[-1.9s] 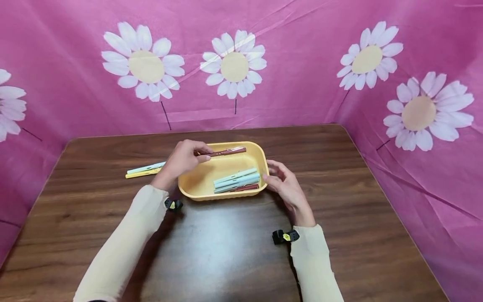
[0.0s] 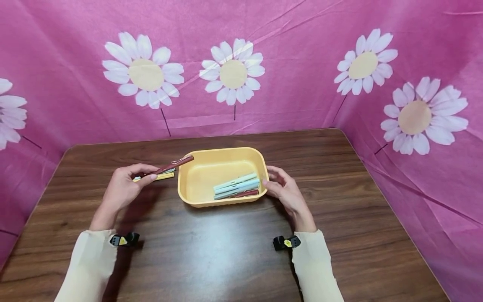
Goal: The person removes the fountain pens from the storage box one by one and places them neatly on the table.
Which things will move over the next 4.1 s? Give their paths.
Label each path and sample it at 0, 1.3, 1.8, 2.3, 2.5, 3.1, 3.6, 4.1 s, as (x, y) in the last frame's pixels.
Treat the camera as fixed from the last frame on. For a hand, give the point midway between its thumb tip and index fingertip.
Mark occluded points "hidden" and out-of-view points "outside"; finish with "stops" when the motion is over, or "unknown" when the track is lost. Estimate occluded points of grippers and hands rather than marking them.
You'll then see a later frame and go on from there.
dark red fountain pen: (171, 167) (154, 187) stops
left hand: (160, 174) (143, 191) (146, 190) (146, 188) (145, 187) (147, 184) (163, 176) (172, 177)

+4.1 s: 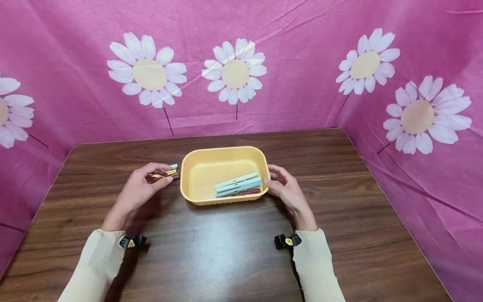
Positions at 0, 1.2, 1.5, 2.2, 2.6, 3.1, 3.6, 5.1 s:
pale green fountain pen: (236, 180) (236, 180) (236, 180) (236, 180) (236, 180) (235, 181) (233, 179) (202, 161)
left hand: (174, 175) (211, 173) (220, 176) (229, 179) (232, 185) (232, 188) (230, 183) (190, 166)

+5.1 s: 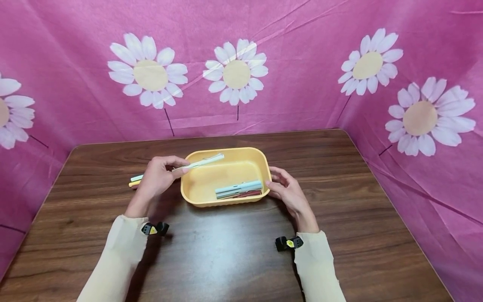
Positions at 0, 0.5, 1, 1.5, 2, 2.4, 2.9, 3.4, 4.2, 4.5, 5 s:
pale green fountain pen: (203, 162) (195, 165) (186, 170) (176, 176) (168, 173) (163, 176) (155, 181) (153, 185) (153, 188) stops
left hand: (191, 167) (183, 170) (176, 174) (165, 181) (158, 179) (153, 183) (147, 186) stops

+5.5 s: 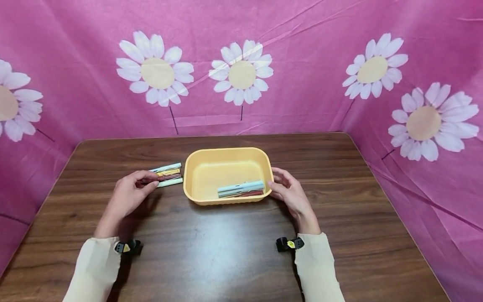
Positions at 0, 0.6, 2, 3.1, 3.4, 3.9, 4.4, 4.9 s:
pale blue fountain pen: (240, 186) (240, 186) (240, 186) (240, 188) (240, 186) (236, 182) (224, 176) (213, 172)
left hand: (160, 181) (194, 182) (229, 182) (234, 193) (232, 191) (228, 183) (215, 173) (198, 170)

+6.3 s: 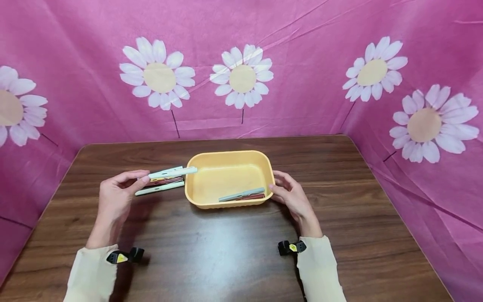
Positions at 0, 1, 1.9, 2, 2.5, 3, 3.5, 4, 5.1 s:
pale blue fountain pen: (171, 174) (166, 175) (162, 170) (162, 170) (159, 165) stops
left hand: (150, 175) (146, 175) (147, 171) (146, 171) (142, 167) (144, 166) (145, 165) (145, 166) (151, 162)

